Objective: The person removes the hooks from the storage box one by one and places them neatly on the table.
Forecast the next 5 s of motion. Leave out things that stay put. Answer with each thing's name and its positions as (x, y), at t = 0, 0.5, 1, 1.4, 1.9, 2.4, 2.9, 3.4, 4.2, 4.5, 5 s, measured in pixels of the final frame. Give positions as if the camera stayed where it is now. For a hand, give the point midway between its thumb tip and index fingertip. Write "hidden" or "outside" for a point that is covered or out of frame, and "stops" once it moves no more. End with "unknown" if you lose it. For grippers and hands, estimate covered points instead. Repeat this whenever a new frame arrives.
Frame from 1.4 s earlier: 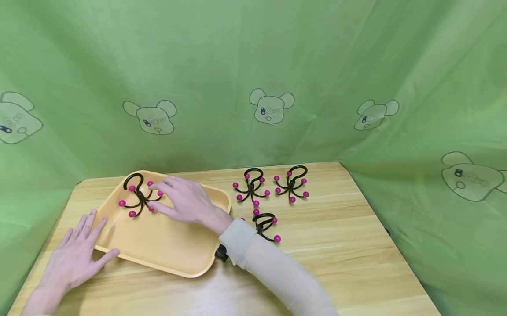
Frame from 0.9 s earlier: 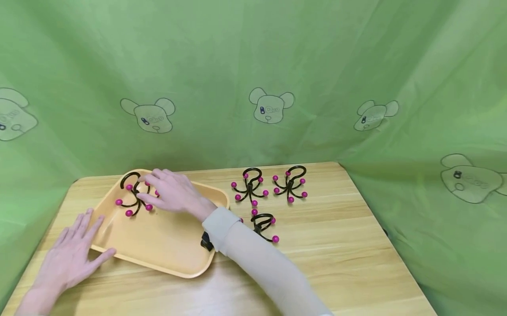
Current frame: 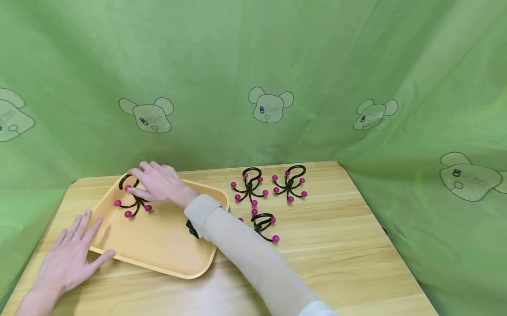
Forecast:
black six-prong hook with pink ball tips: (137, 198) (136, 198) (138, 197) (139, 197) (143, 198) (145, 200) (146, 200) (153, 204) (172, 207) (187, 202) (218, 193)
right hand: (143, 180) (142, 180) (142, 180) (145, 180) (146, 185) (148, 186) (154, 185) (162, 187) (185, 190) (201, 184) (236, 175)

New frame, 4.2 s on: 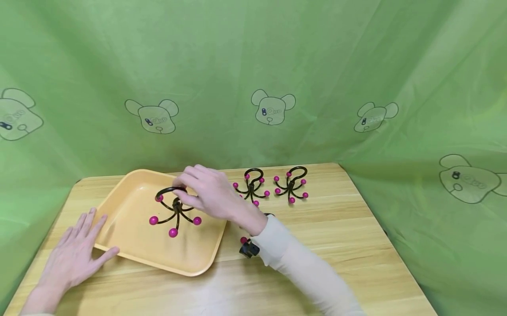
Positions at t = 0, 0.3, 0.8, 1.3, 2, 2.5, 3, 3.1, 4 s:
black six-prong hook with pink ball tips: (177, 205) (191, 201) (221, 192) (250, 187) (282, 184) (295, 192) (300, 207) (301, 210) (303, 222)
right hand: (189, 189) (204, 184) (239, 175) (270, 169) (303, 168) (319, 176) (323, 192) (324, 195) (325, 207)

